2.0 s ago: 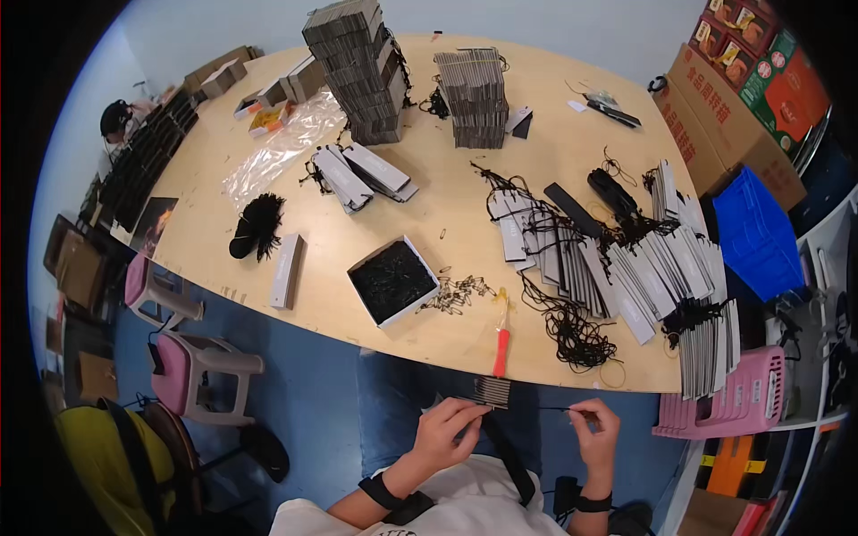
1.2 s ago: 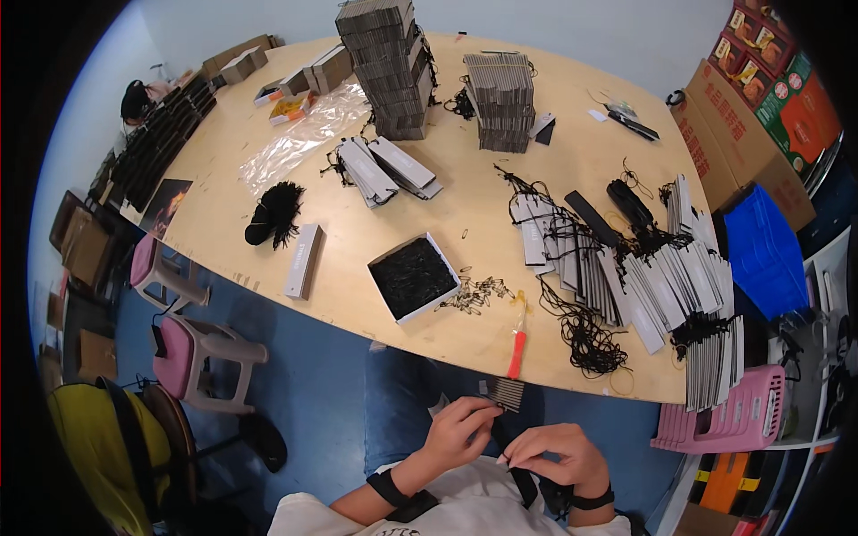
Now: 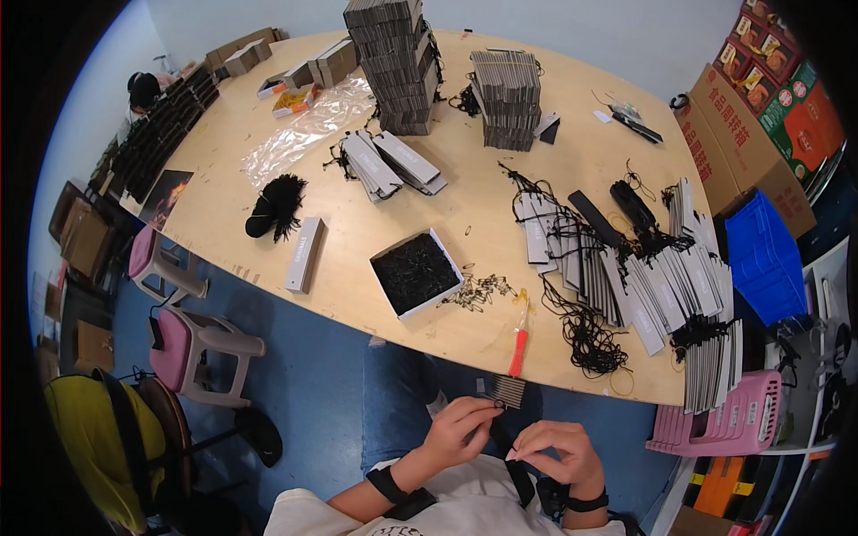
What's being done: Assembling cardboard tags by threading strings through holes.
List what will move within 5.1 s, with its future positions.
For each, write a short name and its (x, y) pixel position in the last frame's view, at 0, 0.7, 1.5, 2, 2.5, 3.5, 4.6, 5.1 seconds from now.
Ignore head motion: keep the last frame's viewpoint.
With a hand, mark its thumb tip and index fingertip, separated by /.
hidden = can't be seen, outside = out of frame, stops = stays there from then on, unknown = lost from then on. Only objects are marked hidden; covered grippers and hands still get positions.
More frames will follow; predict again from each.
black string: (507, 431) (548, 423) (509, 412) (505, 413) (505, 413) (507, 422) stops
left hand: (485, 423)/(496, 409) (489, 417)/(502, 408) (485, 417)/(498, 405) (483, 416)/(499, 405) (493, 415)/(496, 405) (493, 415)/(496, 406) (493, 427)/(494, 424) (498, 434)/(504, 429)
right hand: (521, 456)/(518, 452) (573, 428)/(572, 425) (521, 420)/(518, 414) (517, 421)/(516, 414) (518, 417)/(517, 412) (520, 431)/(520, 426) (517, 429)/(522, 421) (512, 429)/(519, 423)

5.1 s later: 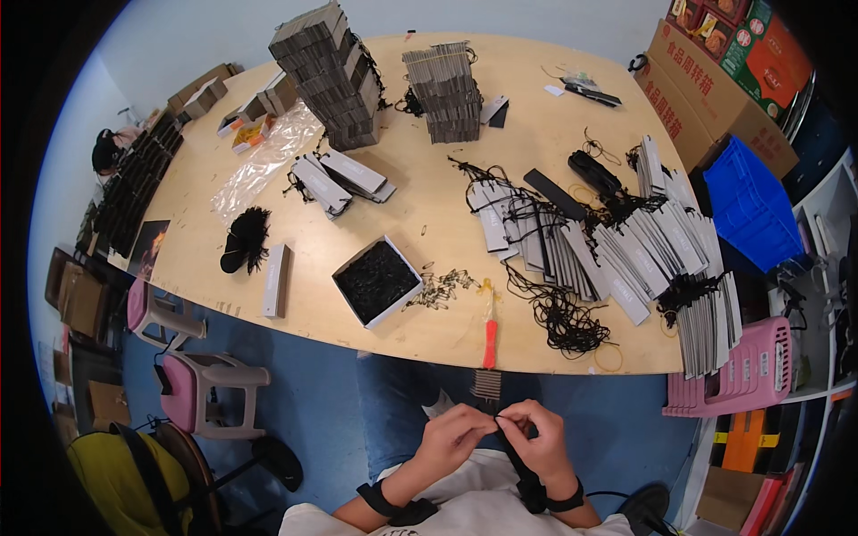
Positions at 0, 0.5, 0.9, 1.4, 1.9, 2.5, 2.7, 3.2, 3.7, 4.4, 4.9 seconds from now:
white cardboard tag: hidden hidden (505, 459) (502, 460) (496, 454) (490, 448) (499, 446) (521, 377) (581, 219) (587, 255) (587, 255)
black string: (496, 419) (511, 452) (488, 452) (483, 449) (460, 415) (449, 415) (447, 415) (430, 360) (520, 198) hidden hidden
black string: hidden hidden hidden hidden hidden hidden hidden hidden hidden (594, 326) (651, 300)
left hand: (486, 428)/(491, 423) (477, 458)/(502, 453) (460, 445)/(474, 439) (454, 433)/(457, 433) (422, 390)/(422, 389) (408, 383)/(404, 381) (402, 386)/(398, 384) (376, 369)/(374, 363) (384, 377)/(384, 369) (422, 381)/(426, 377) (427, 384)/(430, 381)
right hand: (500, 422)/(505, 415) (499, 460)/(498, 448) (480, 473)/(480, 456) (486, 475)/(485, 456) (485, 461)/(481, 441) (477, 462)/(468, 427) (492, 467)/(477, 428) (539, 390)/(542, 388) (593, 234)/(596, 224) (605, 326)/(609, 323) (680, 286)/(680, 281)

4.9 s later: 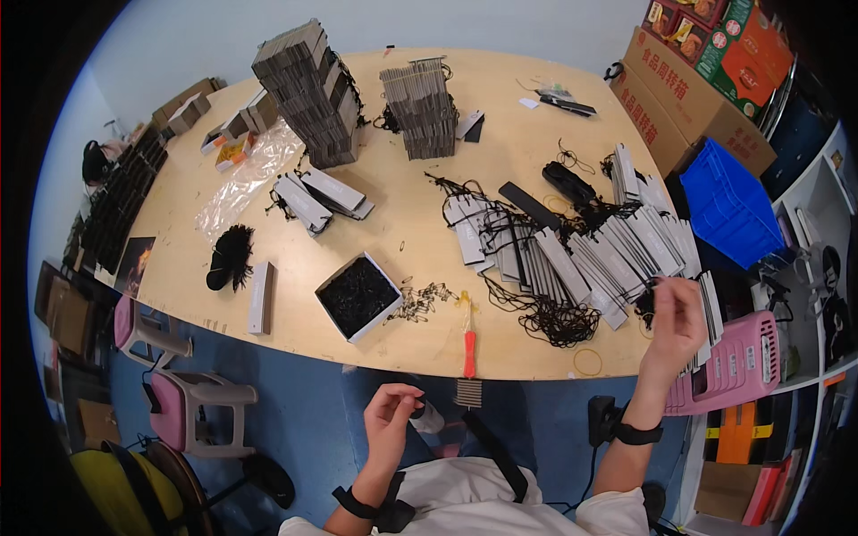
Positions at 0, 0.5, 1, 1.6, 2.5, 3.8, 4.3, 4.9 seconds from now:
black string: (625, 303) (590, 400) (505, 441) (490, 407) (465, 324) (463, 341) (464, 342) (534, 350)
small black safety pin: hidden hidden hidden hidden (408, 310) (454, 342) (457, 346) (465, 364)
left hand: (410, 395)/(413, 392) (455, 431)/(464, 414) (488, 446)/(491, 437) (445, 403)/(438, 403) (420, 327)/(415, 322) (451, 351)/(442, 329) (453, 355)/(441, 330) (461, 370)/(458, 365)
right hand: (652, 288)/(653, 283) (600, 391)/(606, 391) (518, 443)/(520, 442) (532, 405)/(532, 408) (475, 331)/(479, 318) (467, 346)/(466, 340) (464, 349)/(465, 342) (474, 360)/(470, 359)

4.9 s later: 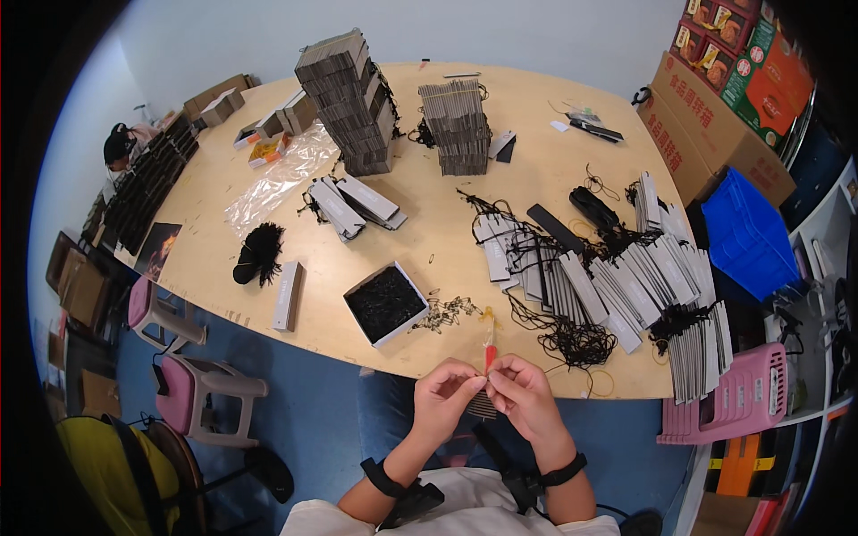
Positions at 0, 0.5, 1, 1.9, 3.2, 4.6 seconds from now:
black string: (552, 368) (559, 382) (526, 390) (489, 403) (496, 427) (502, 430)
small black safety pin: (485, 377) (476, 389) (445, 386) hidden hidden hidden
left hand: (481, 382)/(479, 377) (476, 379)/(473, 380) (436, 381)/(433, 384) (478, 406)/(482, 399) (491, 425)/(496, 420) (491, 435)/(504, 420)
right hand: (495, 373)/(491, 372) (490, 380)/(482, 379) (613, 393)/(604, 390) (499, 413)/(501, 407) (497, 431)/(502, 421) (501, 434)/(503, 431)

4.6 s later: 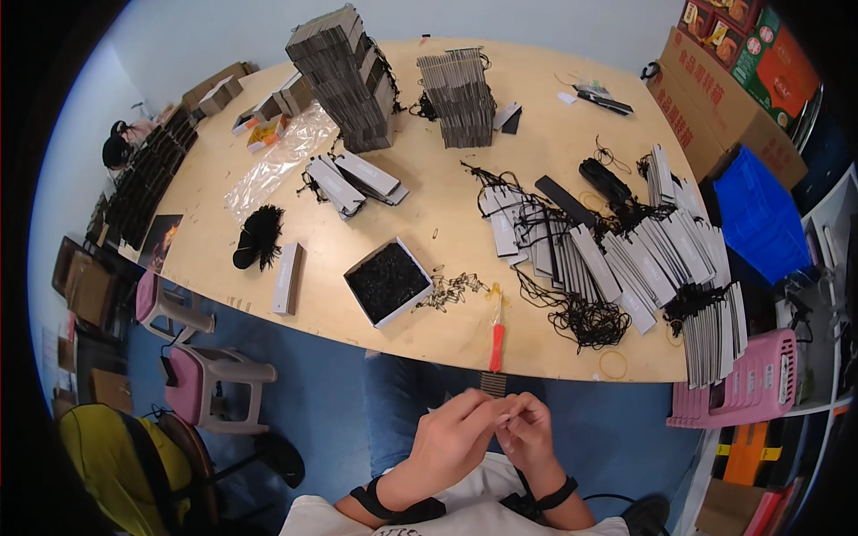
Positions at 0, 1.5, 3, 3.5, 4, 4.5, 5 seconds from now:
black string: (508, 414) (493, 405) (500, 405) (496, 396) (497, 394) (498, 406) (502, 410)
left hand: (496, 420)/(510, 405) (482, 407)/(487, 395) (495, 406)/(497, 411) (491, 397)/(493, 400) (491, 397)/(489, 393) (491, 403)/(492, 410) (497, 409)/(495, 412)
right hand: (507, 419)/(510, 415) (500, 408)/(504, 406) (505, 409)/(508, 405) (503, 405)/(503, 398) (503, 404)/(506, 399) (506, 409)/(506, 407) (507, 413)/(509, 412)

